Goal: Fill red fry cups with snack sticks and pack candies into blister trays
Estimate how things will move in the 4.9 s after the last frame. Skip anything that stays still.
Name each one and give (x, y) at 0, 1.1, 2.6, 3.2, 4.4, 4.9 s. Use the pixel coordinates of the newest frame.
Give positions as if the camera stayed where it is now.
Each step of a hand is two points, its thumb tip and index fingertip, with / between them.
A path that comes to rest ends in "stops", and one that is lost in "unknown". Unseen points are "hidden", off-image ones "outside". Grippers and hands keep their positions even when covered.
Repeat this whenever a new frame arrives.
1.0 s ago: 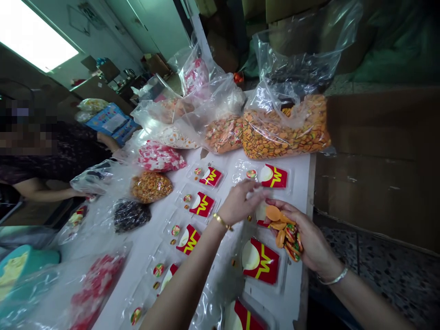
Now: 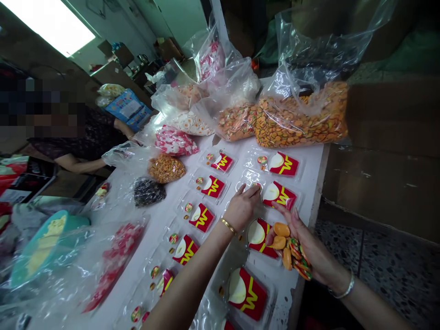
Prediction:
handful of pizza-shaped candies: (290, 249) (280, 299) outside outside outside outside
left hand: (254, 202)/(265, 195) (241, 248)/(248, 235) outside outside outside outside
right hand: (293, 212)/(274, 206) (268, 264)/(260, 268) outside outside outside outside

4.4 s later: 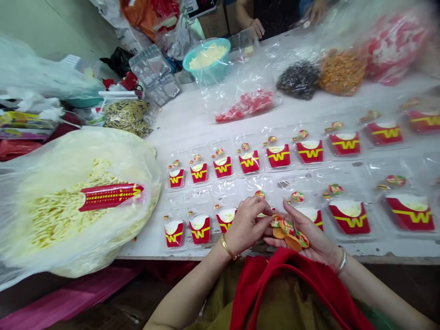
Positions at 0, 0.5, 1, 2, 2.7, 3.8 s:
handful of pizza-shaped candies: (289, 233) (261, 231) (237, 231) (232, 236) (225, 243) (258, 258)
round pizza-shaped candy: (276, 221) (225, 200) stops
round pizza-shaped candy: hidden hidden hidden hidden (213, 231) (164, 225)
left hand: (274, 219)/(274, 219) (221, 200)/(222, 200) (227, 217)/(228, 217) (217, 226)/(221, 222) (210, 232)/(213, 234) (181, 233)/(182, 232)
right hand: (278, 205)/(265, 211) (249, 216)/(244, 205) (226, 216)/(223, 224) (216, 220)/(211, 219) (210, 225)/(216, 235) (271, 260)/(259, 252)

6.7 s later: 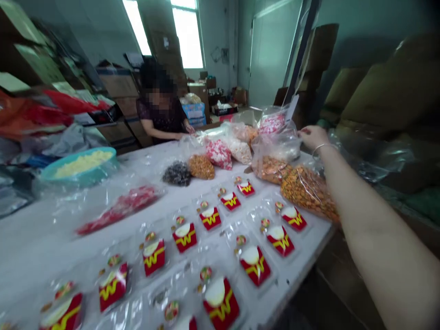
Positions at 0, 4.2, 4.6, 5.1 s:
handful of fried-egg candies: hidden hidden (285, 136) (262, 125)

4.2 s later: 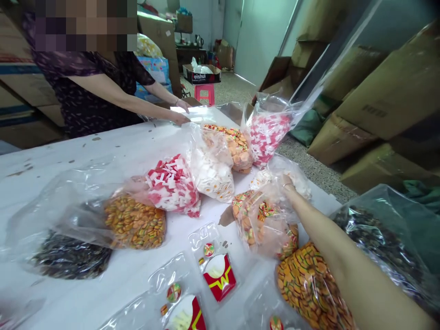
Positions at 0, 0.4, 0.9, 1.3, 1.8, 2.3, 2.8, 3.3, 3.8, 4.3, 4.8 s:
handful of fried-egg candies: hidden (296, 171) outside hidden hidden hidden hidden hidden hidden hidden hidden

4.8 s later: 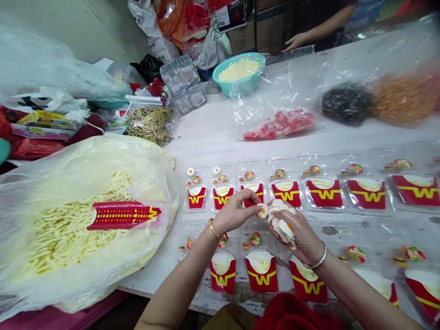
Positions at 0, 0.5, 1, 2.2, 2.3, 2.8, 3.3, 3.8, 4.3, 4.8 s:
handful of fried-egg candies: (283, 225) (286, 226) (293, 223) (326, 218) (328, 218) (356, 223) (372, 221) (378, 217) (415, 227) outside
fried-egg candy: (263, 211) (240, 165) (243, 161) stops
fried-egg candy: hidden hidden hidden (273, 161) (277, 157) (296, 156) (306, 154) stops
fried-egg candy: hidden hidden hidden hidden hidden hidden hidden hidden (423, 200) (381, 153)
left hand: (263, 206)/(259, 205) (240, 164)/(240, 163) (273, 189)/(273, 184) (276, 169)/(277, 167) (284, 171)/(286, 166) (309, 157)/(312, 157) (299, 159)/(309, 160) (345, 185)/(347, 174) (397, 204)/(377, 205) (374, 156)/(370, 149)
right hand: (273, 209)/(271, 207) (278, 213)/(272, 216) (284, 214)/(279, 216) (319, 203)/(307, 213) (321, 203)/(311, 213) (351, 198)/(334, 202) (368, 195)/(351, 208) (388, 193)/(365, 199) (414, 202)/(392, 205) outside

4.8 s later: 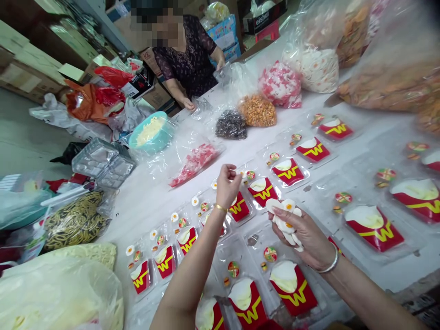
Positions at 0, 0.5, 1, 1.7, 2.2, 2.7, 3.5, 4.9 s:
handful of fried-egg candies: (287, 222) (293, 214) (302, 207) (325, 202) (354, 185) (352, 181) (380, 175) outside
fried-egg candy: (241, 175) hidden hidden (254, 159) hidden hidden hidden hidden
fried-egg candy: hidden hidden (265, 156) (276, 142) hidden hidden hidden hidden
fried-egg candy: hidden hidden hidden (312, 177) (286, 127) hidden hidden hidden
fried-egg candy: hidden hidden hidden hidden hidden hidden (344, 102) (338, 92)
left hand: (243, 176)/(239, 172) (243, 168)/(243, 166) (265, 160)/(263, 163) (307, 177)/(307, 172) (287, 128)/(290, 128) (283, 129)/(287, 130) (331, 117)/(331, 118) (395, 126)/(394, 122)
right hand: (276, 208)/(277, 213) (283, 201)/(285, 203) (298, 190)/(291, 192) (316, 179)/(306, 185) (345, 166)/(338, 176) (344, 162)/(335, 173) (380, 153)/(357, 156) outside

